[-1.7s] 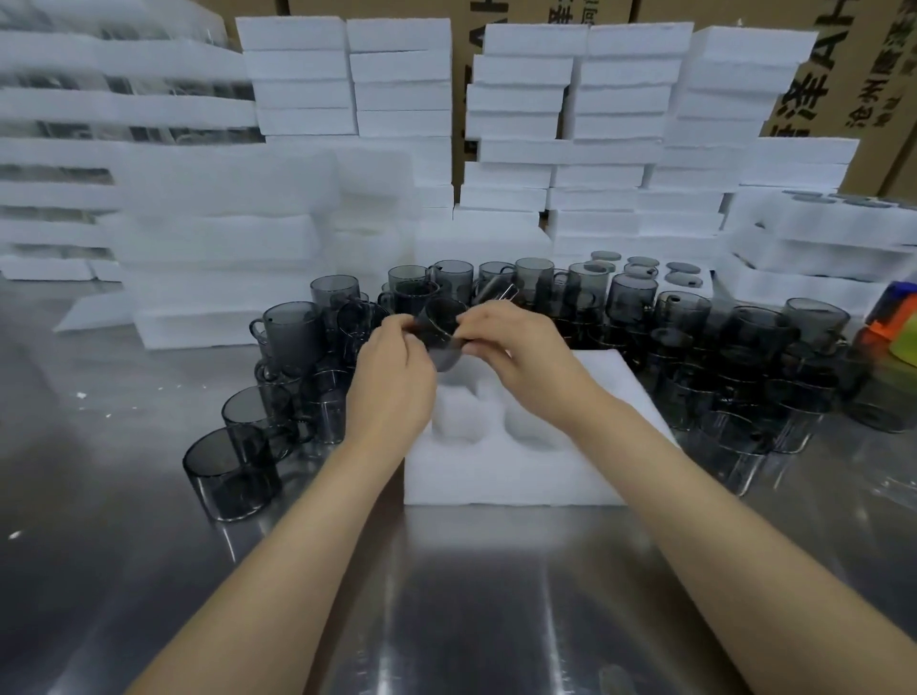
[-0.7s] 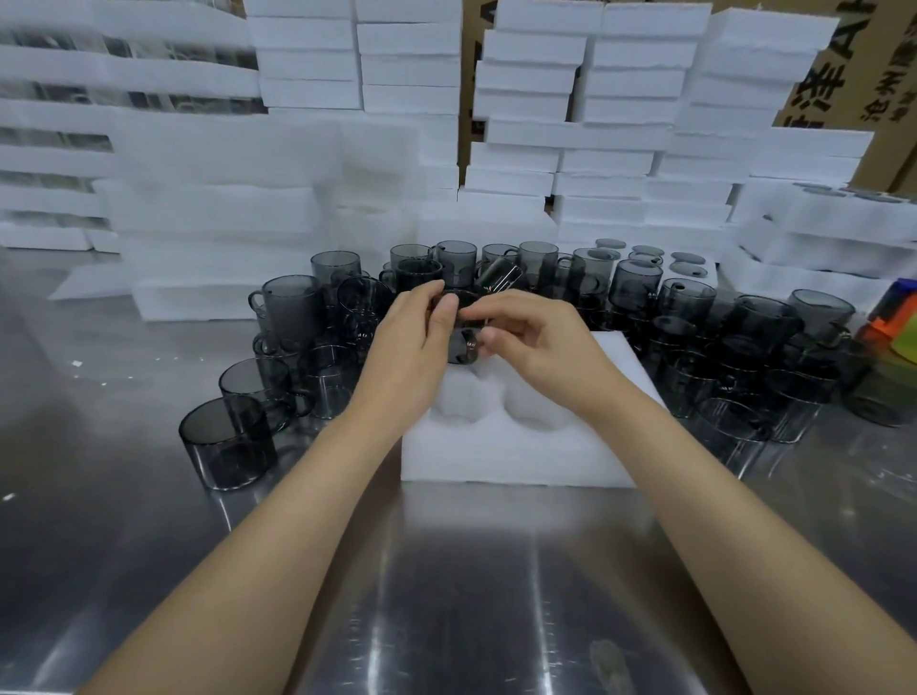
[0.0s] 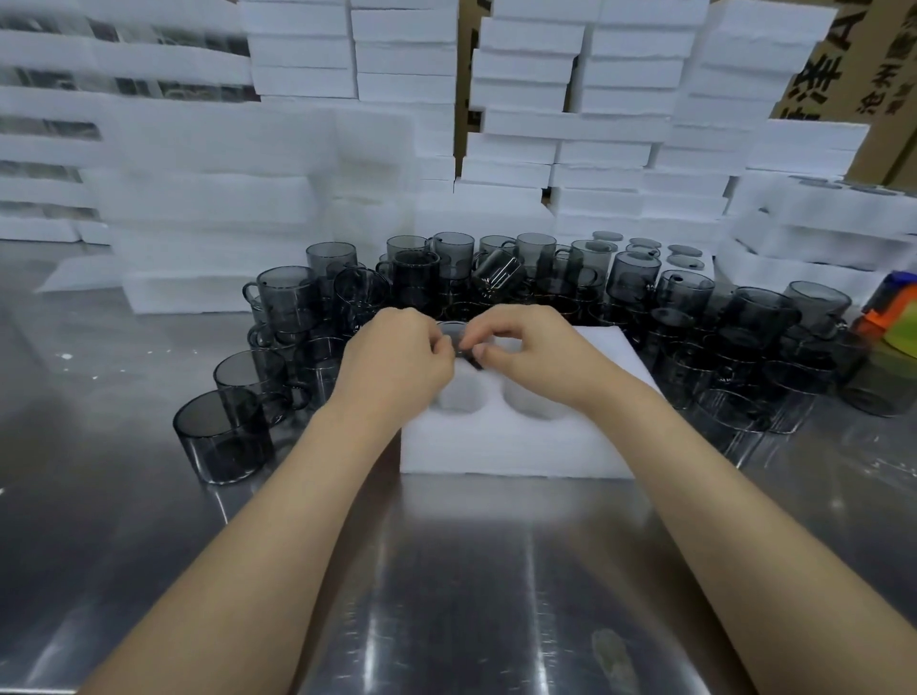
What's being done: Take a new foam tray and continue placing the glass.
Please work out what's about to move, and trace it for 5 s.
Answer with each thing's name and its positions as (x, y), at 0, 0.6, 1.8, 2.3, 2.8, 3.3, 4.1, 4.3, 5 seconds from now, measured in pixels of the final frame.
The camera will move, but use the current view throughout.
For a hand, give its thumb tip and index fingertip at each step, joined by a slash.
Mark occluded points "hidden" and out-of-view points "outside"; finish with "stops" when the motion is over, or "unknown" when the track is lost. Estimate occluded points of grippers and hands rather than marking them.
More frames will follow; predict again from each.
smoked glass mug: (454, 341) (468, 340) (480, 347) stops
smoked glass mug: hidden hidden (490, 289) (486, 296) (513, 314) (520, 328) (513, 341) (515, 340) (522, 344)
left hand: (442, 332)/(437, 355) (440, 333)/(465, 329) (476, 326)/(476, 247) (447, 298)/(457, 239) (456, 312)/(479, 259) (458, 330)/(502, 304) (461, 340)/(511, 332) (463, 342)/(499, 331) (462, 340)/(503, 336)
right hand: (480, 351)/(462, 349) (670, 339)/(654, 324) (540, 329)/(500, 254) (484, 313)/(519, 295) (510, 300)/(523, 309) (515, 314)/(539, 330) (516, 347)/(524, 367) (520, 340)/(532, 358) (742, 391)/(674, 393)

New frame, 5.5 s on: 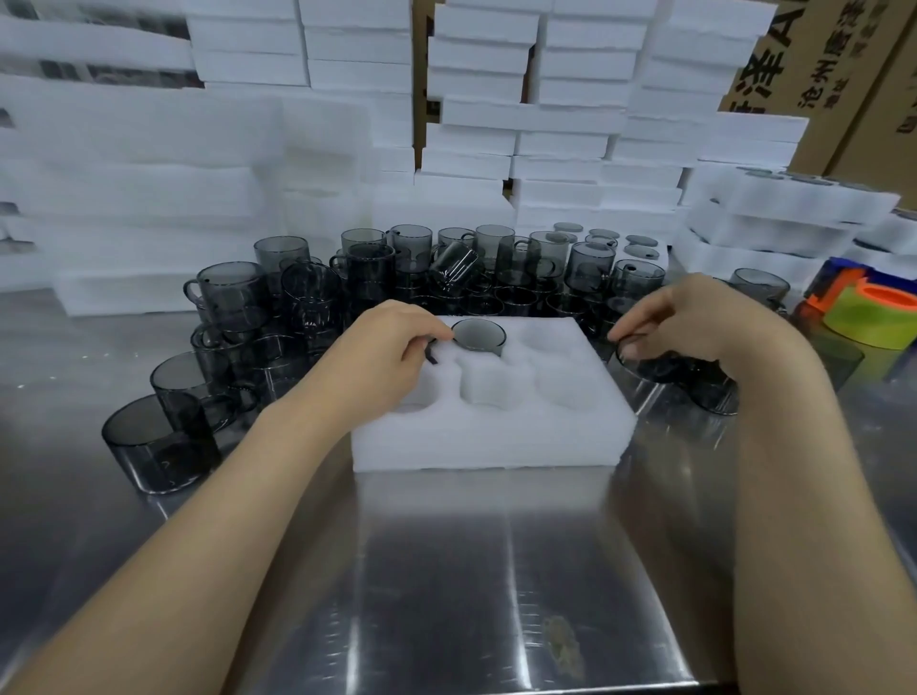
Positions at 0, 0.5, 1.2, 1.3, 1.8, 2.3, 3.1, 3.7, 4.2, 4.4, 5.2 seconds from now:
smoked glass mug: (645, 375) (547, 285) (466, 289) (474, 287) (547, 319) (534, 323) (535, 335) stops
smoked glass mug: (307, 288) (307, 288) (307, 288) (307, 288) (307, 288) (307, 288) (319, 284) (430, 258) (465, 294) (465, 294) (433, 300)
left hand: (413, 333)/(450, 334) (424, 333)/(460, 322) (437, 319)/(436, 334) (436, 321)/(446, 324) (440, 325)/(453, 321) (438, 329)/(444, 338) (311, 312)/(324, 297) (381, 274)/(425, 279) (440, 319)/(441, 256) (448, 321)/(436, 243) (374, 279)/(413, 253)
right hand: (624, 353)/(612, 340) (561, 263)/(570, 253) (444, 328)/(477, 276) (445, 327)/(472, 246) (527, 309)/(545, 280) (505, 318)/(519, 272) (495, 336)/(524, 304) (488, 316)/(505, 244) (440, 331)/(461, 250) (445, 329)/(463, 248) (431, 332)/(438, 262)

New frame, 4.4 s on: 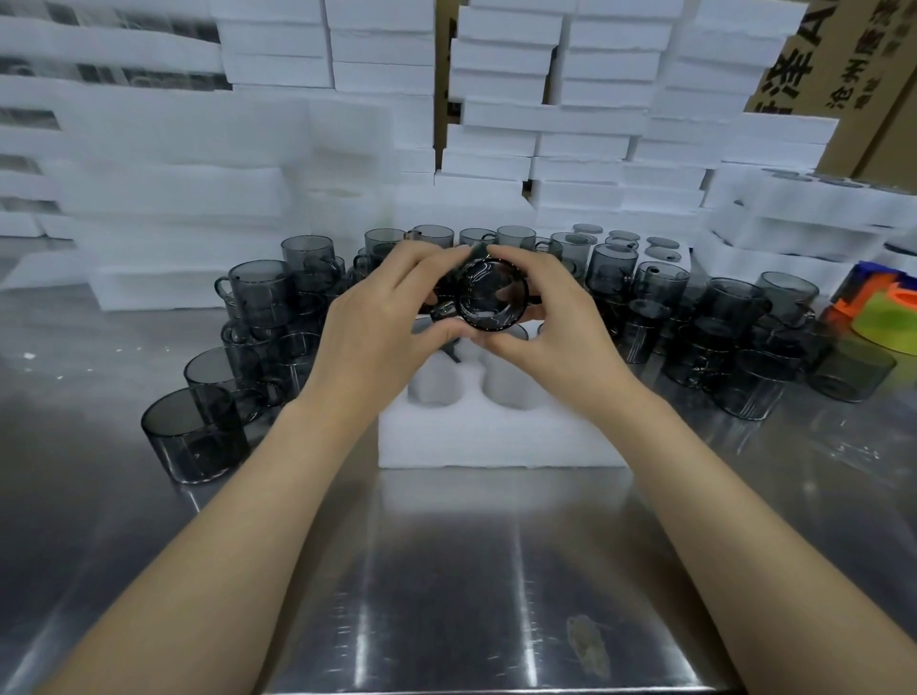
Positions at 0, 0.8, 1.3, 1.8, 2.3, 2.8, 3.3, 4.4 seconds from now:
smoked glass mug: (490, 294) (459, 299) (436, 357) (430, 367) (433, 383) stops
left hand: (473, 320)/(463, 244) (401, 279)/(440, 253) (400, 281)/(435, 292) (421, 312)/(439, 327) (430, 326)/(453, 328) (426, 327)/(447, 328) (328, 324)/(336, 314) (431, 322)/(439, 340)
right hand: (469, 329)/(489, 249) (457, 332)/(465, 263) (447, 360)/(457, 338) (432, 393)/(445, 374) (438, 394)/(445, 393) (609, 299)/(607, 298) (588, 306)/(577, 310) (486, 332)/(478, 251)

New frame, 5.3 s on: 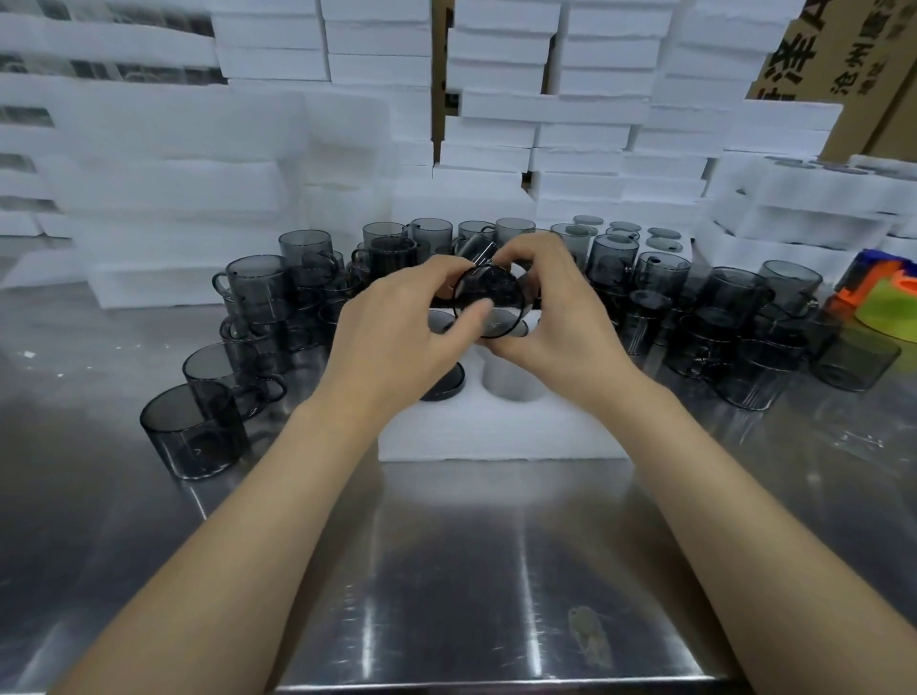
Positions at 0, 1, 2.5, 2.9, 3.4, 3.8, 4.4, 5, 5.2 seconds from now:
smoked glass mug: (489, 301) (507, 349) (499, 374) stops
smoked glass mug: (223, 377) (223, 377) (214, 381) hidden hidden hidden (474, 292) (511, 274) (523, 274)
left hand: (484, 296)/(482, 265) (381, 309)/(430, 244) (325, 343)/(295, 324) (356, 340)/(362, 314) (360, 354)/(335, 327) (372, 308)/(340, 246) (449, 326)/(480, 210) (470, 284)/(479, 213) (467, 288)/(478, 273)
right hand: (477, 328)/(495, 261) (467, 315)/(521, 340) (449, 376)/(439, 319) (448, 376)/(436, 321) (446, 373)/(441, 315) (466, 319)/(463, 290) (490, 325)/(477, 249) (474, 310)/(499, 235) (474, 298)/(513, 235)

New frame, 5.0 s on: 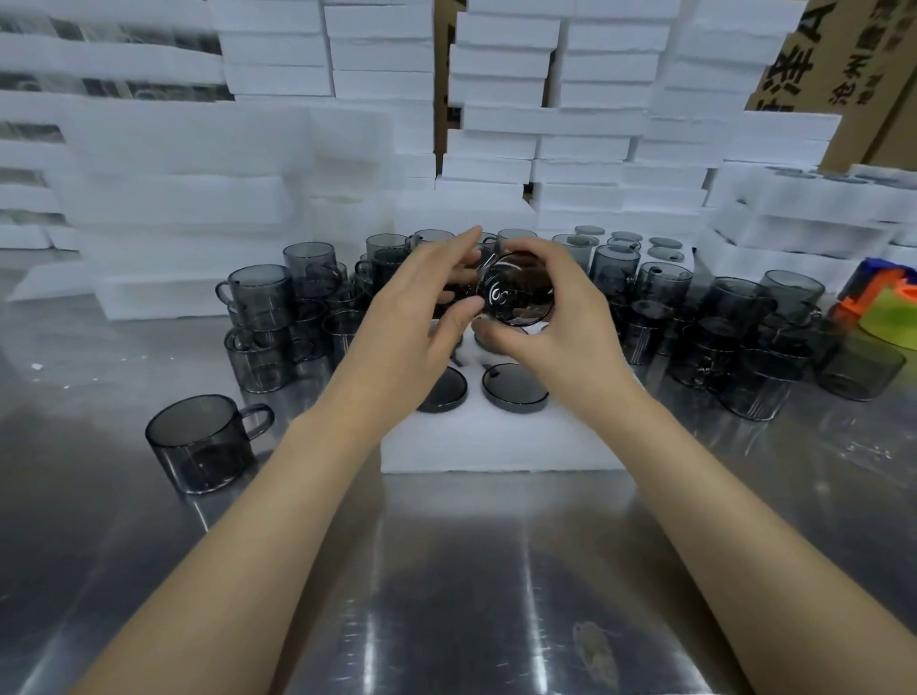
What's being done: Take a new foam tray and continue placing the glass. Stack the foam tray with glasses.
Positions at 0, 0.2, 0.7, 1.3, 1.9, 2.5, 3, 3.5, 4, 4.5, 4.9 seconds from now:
white foam tray: (514, 401) (514, 401) (514, 401) (514, 401) (514, 401) (514, 401) (514, 401) (508, 394) (551, 302) (507, 266) (523, 260)
smoked glass mug: (513, 288) (524, 287) (518, 315) (602, 353) (591, 379) hidden hidden hidden hidden hidden hidden
left hand: (473, 296)/(481, 226) (469, 300)/(480, 285) (449, 292)/(457, 273) (419, 267)/(442, 280) (428, 280)/(440, 307) (448, 308)/(451, 339) (454, 317)/(457, 339) (406, 295)/(437, 297) (380, 270)/(405, 263) (460, 280)/(516, 272) (476, 270)/(524, 252)
right hand: (476, 321)/(501, 248) (476, 310)/(515, 247) (494, 298)/(493, 273) (555, 342)/(566, 332) (535, 371)/(567, 349) (517, 352)/(506, 321) (520, 363)/(512, 311) (520, 484)/(531, 423) (589, 387)/(591, 331) (520, 384)/(524, 268) (568, 343)/(544, 254)

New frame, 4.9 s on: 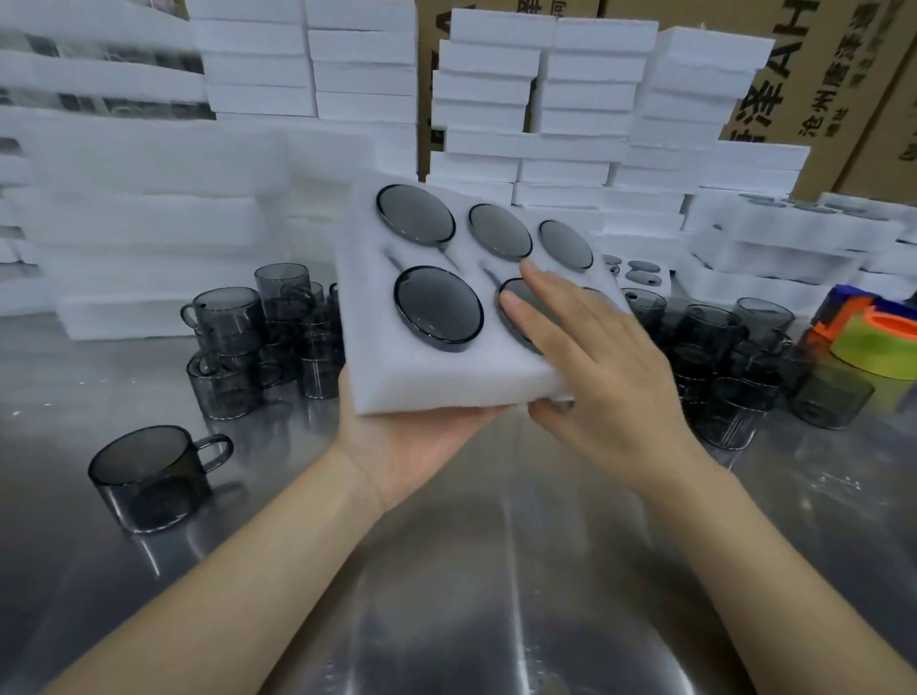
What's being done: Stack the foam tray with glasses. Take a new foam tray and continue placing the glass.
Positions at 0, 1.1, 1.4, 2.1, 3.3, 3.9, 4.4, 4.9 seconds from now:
white foam tray: (480, 298) (592, 248) (594, 247) stops
white foam tray: (444, 231) (444, 231) (444, 231) (432, 227) (484, 434) (508, 428) (467, 427) (466, 432)
smoked glass mug: (149, 479) (149, 479) (149, 479) (149, 479) (149, 479) (339, 368) (470, 293) (415, 323)
right hand: (538, 373)/(511, 285) (606, 272)/(597, 229) (625, 256)/(603, 230) (464, 242)/(458, 248) (519, 454)/(490, 440) unknown

